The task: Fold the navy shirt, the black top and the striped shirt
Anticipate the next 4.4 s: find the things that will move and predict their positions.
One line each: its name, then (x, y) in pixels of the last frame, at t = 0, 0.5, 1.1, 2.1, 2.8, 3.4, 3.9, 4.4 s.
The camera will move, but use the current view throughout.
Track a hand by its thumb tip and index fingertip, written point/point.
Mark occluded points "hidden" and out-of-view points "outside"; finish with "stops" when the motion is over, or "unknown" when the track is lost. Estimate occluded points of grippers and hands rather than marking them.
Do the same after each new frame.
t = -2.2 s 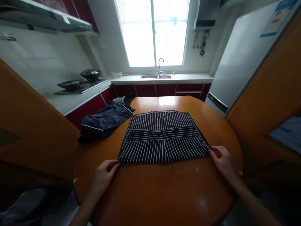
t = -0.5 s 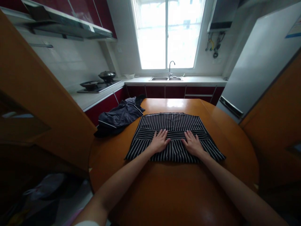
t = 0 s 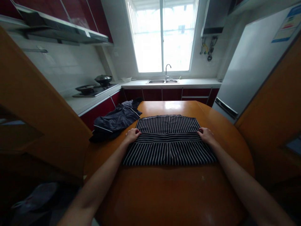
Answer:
black and white striped shirt: (168, 137) (168, 137) (169, 138) (169, 138) (169, 138) (170, 164) (170, 164) (170, 161)
left hand: (140, 133)/(139, 134) (139, 131)/(139, 130) (169, 143)/(169, 136) (141, 164)/(144, 152) (125, 160)/(135, 156) (106, 209)/(118, 197) (135, 152)/(136, 151) (135, 150)/(133, 152)
right hand: (198, 132)/(198, 130) (198, 130)/(198, 129) (175, 140)/(176, 133) (193, 159)/(191, 147) (218, 159)/(209, 154) (244, 207)/(230, 196) (205, 152)/(202, 151) (206, 149)/(205, 150)

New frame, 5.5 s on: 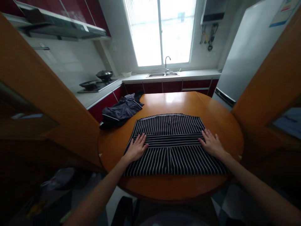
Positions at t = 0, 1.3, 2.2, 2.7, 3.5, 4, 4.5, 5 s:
left hand: (148, 145)/(148, 137) (128, 153)/(128, 145) (139, 131)/(138, 132) (169, 142)/(171, 133) (135, 138)/(135, 133) (146, 131)/(143, 134) (146, 130)/(145, 133) (147, 133)/(146, 134)
right hand: (200, 139)/(202, 132) (214, 149)/(211, 141) (201, 129)/(200, 130) (174, 139)/(171, 131) (204, 135)/(203, 130) (196, 129)/(195, 130) stops

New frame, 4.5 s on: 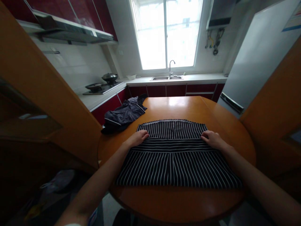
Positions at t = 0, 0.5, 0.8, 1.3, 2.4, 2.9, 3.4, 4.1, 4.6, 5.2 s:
left hand: (148, 136)/(146, 139) (149, 139)/(148, 140) (148, 137)/(142, 142) (144, 135)/(139, 139) (146, 136)/(143, 141) (144, 139)/(143, 137) (158, 149)/(160, 140) (160, 141)/(162, 135) (138, 158)/(140, 145) (118, 179)/(134, 171)
right hand: (202, 137)/(202, 139) (201, 139)/(201, 140) (202, 138)/(202, 141) (202, 138)/(203, 140) (204, 137)/(203, 140) (204, 138)/(204, 138) (194, 148)/(189, 139) (193, 142)/(191, 136) (211, 154)/(206, 143) (237, 182)/(221, 172)

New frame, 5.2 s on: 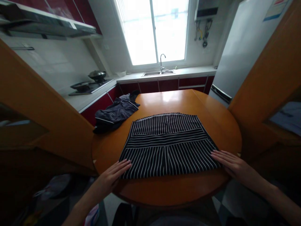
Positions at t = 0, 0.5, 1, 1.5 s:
black and white striped shirt: (166, 142) (166, 142) (168, 132) (167, 129)
left hand: (115, 175)/(131, 166) (115, 174)/(124, 169) unknown
right hand: (225, 164)/(211, 156) (229, 161)/(219, 158) (209, 115)/(208, 116) (194, 114)/(194, 114)

